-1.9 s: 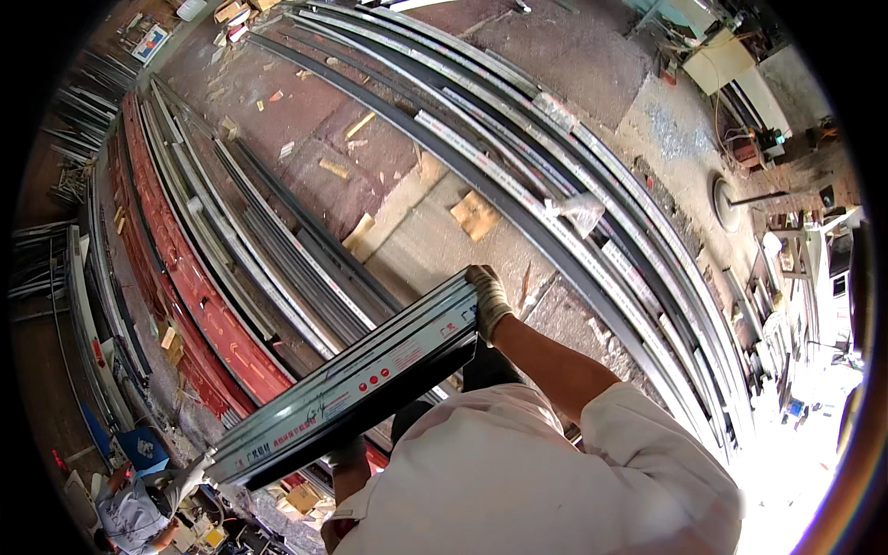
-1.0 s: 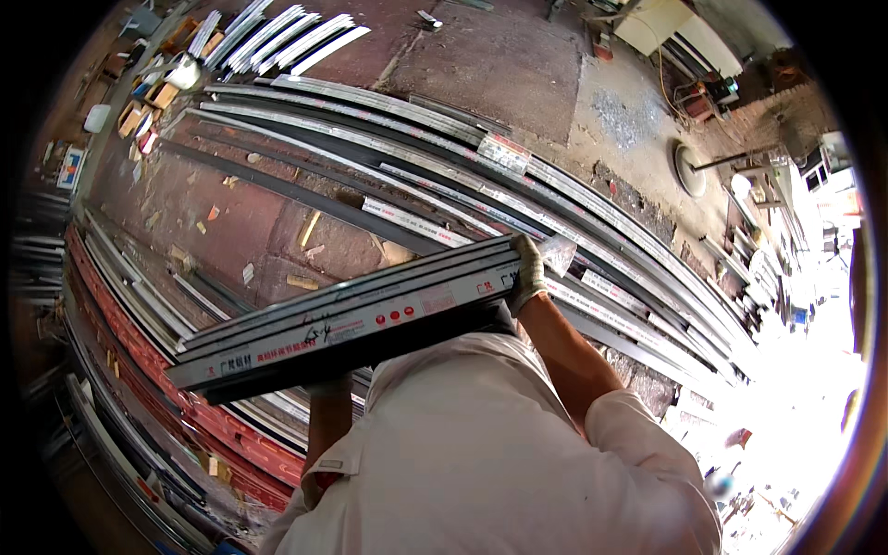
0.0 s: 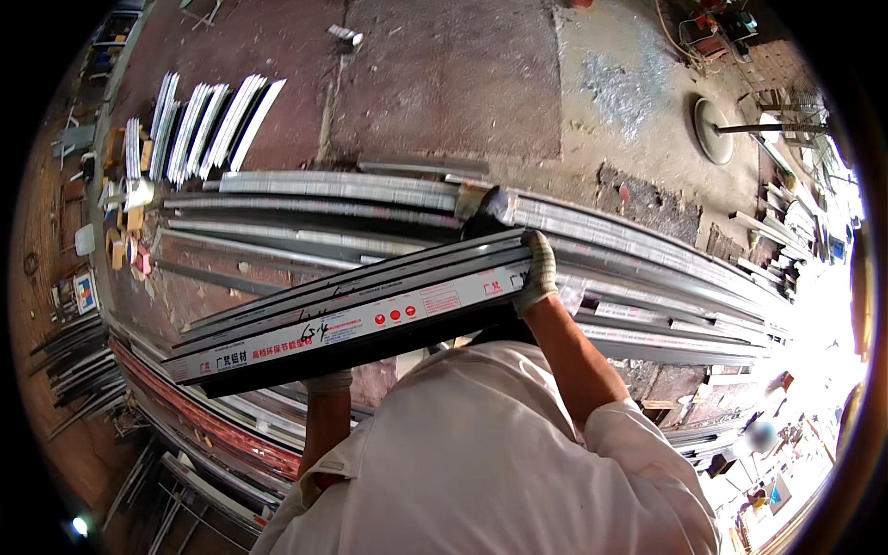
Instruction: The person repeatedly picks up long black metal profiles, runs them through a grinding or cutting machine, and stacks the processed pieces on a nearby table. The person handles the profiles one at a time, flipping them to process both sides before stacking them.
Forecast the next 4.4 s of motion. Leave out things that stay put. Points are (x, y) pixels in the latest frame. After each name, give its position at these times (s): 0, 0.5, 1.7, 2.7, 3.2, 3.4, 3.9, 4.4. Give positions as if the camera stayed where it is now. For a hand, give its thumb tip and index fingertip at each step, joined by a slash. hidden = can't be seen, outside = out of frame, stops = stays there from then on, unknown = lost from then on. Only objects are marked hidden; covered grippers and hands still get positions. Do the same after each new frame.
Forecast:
bundle of black metal profiles with white printed film: (354, 315) (437, 85) outside hidden hidden hidden hidden hidden
left hand: (287, 339)/(309, 310) (369, 79)/(407, 64) outside unknown
right hand: (528, 239)/(522, 242) (676, 128)/(658, 128) outside unknown

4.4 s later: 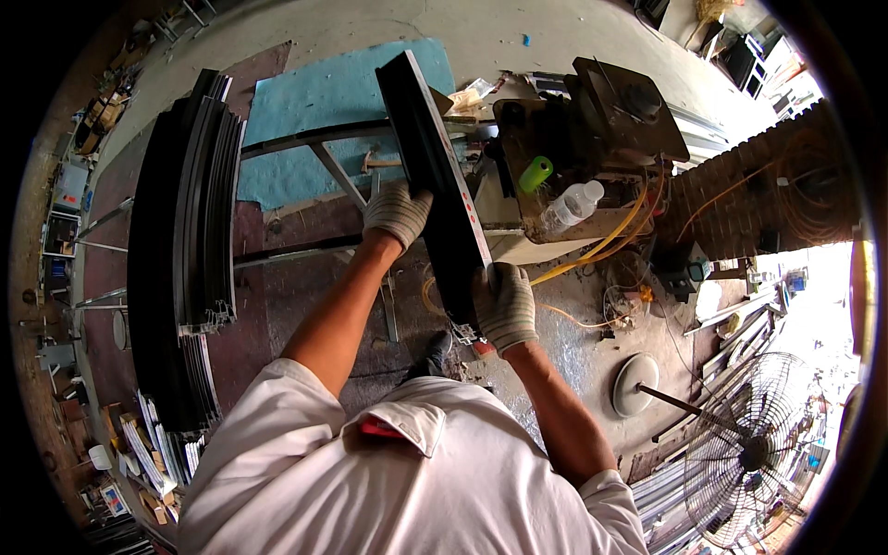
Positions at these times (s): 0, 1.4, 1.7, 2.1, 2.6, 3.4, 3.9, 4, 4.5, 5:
bundle of black metal profiles with white printed film: (438, 191) (430, 209) stops
long black metal profile: hidden (645, 364) (641, 344) (635, 328) (637, 331) (633, 315) (626, 319) (630, 319) (634, 312) (632, 311)
left hand: (424, 191)/(412, 192) (659, 301)/(640, 294) (648, 264)/(627, 262) (640, 246)/(617, 246) (651, 260)/(627, 263) (638, 232)/(613, 234) (618, 217)/(590, 217) (628, 221)/(596, 219) (640, 233)/(616, 239) (636, 235)/(611, 235)
right hand: (478, 276)/(494, 267) (658, 445)/(651, 435) (656, 429)/(649, 418) (650, 420)/(645, 409) (650, 428)/(644, 418) (648, 416)/(641, 407) (651, 408)/(644, 398) stops

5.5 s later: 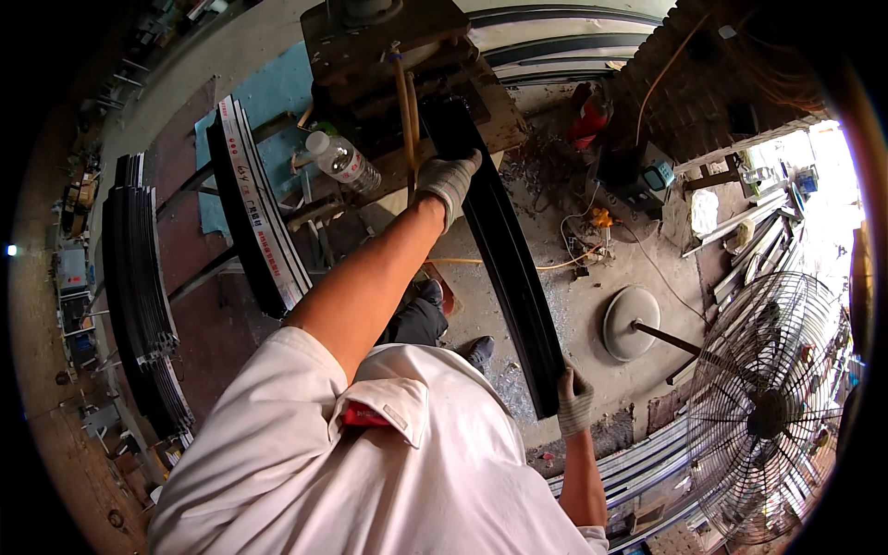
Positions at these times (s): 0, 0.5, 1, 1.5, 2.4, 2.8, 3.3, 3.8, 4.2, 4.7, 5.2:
long black metal profile: (505, 253) (491, 244) (545, 334) (552, 362) (566, 357) (561, 348) (568, 283) (534, 267) (531, 259) (531, 253) (529, 248)
left hand: (478, 151)/(458, 166) (465, 144)/(441, 152) (534, 274)/(518, 279) (466, 343)/(459, 352) (553, 375)/(582, 345) (554, 353)/(573, 337) (576, 288)/(567, 265) (502, 194)/(502, 205) (492, 173)/(494, 194) (496, 161)/(487, 181) (498, 158)/(484, 182)
right hand: (566, 368)/(560, 356) (540, 341)/(534, 338) (563, 412)/(552, 426) (568, 387)/(573, 400) (572, 395)/(594, 393) (554, 402)/(577, 383) (575, 378)/(604, 358) (572, 384)/(575, 370) (576, 380)/(584, 356) (586, 373)/(588, 353) (586, 371)/(587, 356)

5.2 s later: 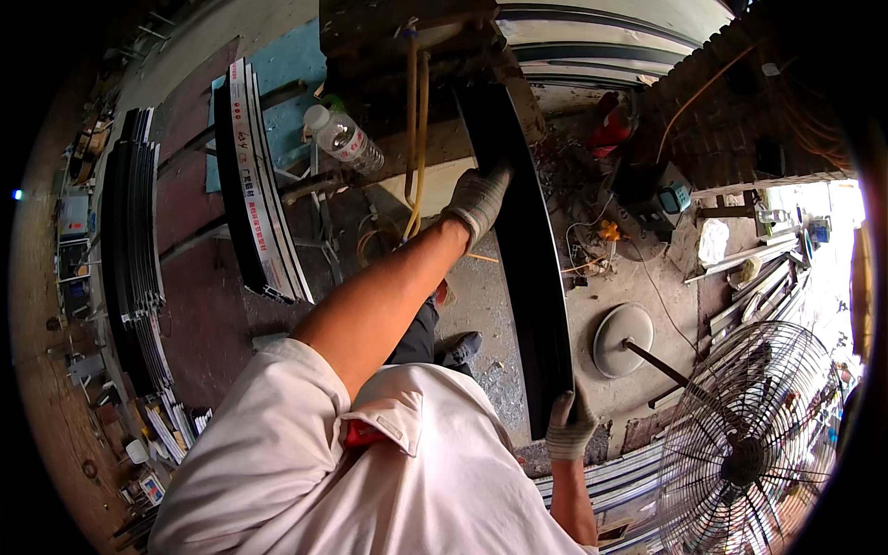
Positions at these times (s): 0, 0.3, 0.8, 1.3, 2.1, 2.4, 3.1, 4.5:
long black metal profile: (530, 257) (529, 252) (527, 252) (524, 250) (518, 245) (524, 296) (348, 234) (226, 187)
left hand: (512, 157)/(493, 179) (510, 161)/(494, 183) (511, 167)/(491, 186) (513, 165)/(493, 178) (519, 203)/(516, 198) (529, 304)/(531, 280) (407, 330)/(409, 294) (215, 208)/(212, 216)
right hand: (568, 393)/(572, 376) (569, 393)/(574, 377) (567, 392)/(572, 377) (559, 379)/(565, 366) (542, 360)/(541, 356) (558, 405)/(559, 396) (477, 370)/(484, 356) (280, 260)/(303, 250)

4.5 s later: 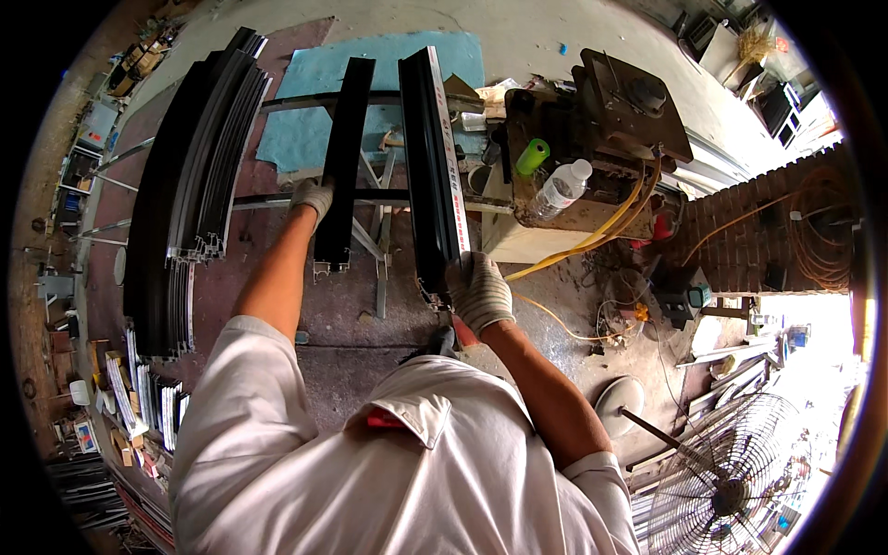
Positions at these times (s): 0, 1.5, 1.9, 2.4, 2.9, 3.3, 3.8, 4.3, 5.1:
long black metal profile: (447, 173) (603, 391) (616, 361) (617, 338) (610, 320) (613, 324) (617, 320) (618, 319) (597, 316)
left hand: (333, 175)/(316, 182) (637, 323)/(613, 314) (644, 268)/(619, 261) (640, 239)/(609, 234) (620, 216)/(590, 208) (629, 220)/(594, 210) (631, 225)/(602, 226) (632, 227)/(605, 230) (615, 222)/(583, 205)
right hand: (455, 264)/(471, 263) (593, 481)/(589, 472) (611, 457)/(608, 443) (618, 439)/(613, 426) (627, 427)/(622, 414) (624, 428)/(618, 416) (623, 429)/(615, 420) (622, 429)/(614, 420) (597, 405)/(591, 397)

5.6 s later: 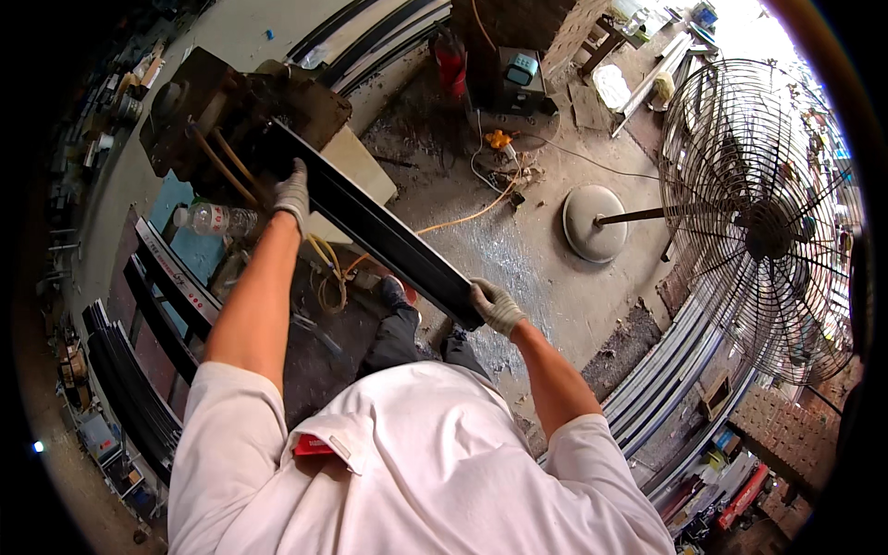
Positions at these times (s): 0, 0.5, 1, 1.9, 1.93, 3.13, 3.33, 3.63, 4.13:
long black metal profile: (375, 229) (485, 287) (533, 312) (527, 296) (524, 294) (422, 217) (404, 210) (399, 203) (397, 202)
left hand: (300, 157)/(292, 178) (436, 239)/(433, 252) (400, 317)/(403, 329) (494, 315)/(484, 278) (501, 315)/(494, 274) (368, 186)/(375, 193) (340, 166)/(353, 184) (322, 149)/(341, 172) (324, 142)/(338, 162)
right hand: (473, 292)/(470, 290) (543, 342)/(544, 356) (556, 321)/(568, 333) (548, 311)/(571, 306) (545, 311)/(569, 302) (527, 296)/(530, 277) (519, 302)/(519, 288) (513, 294)/(511, 277) (514, 292)/(510, 267)

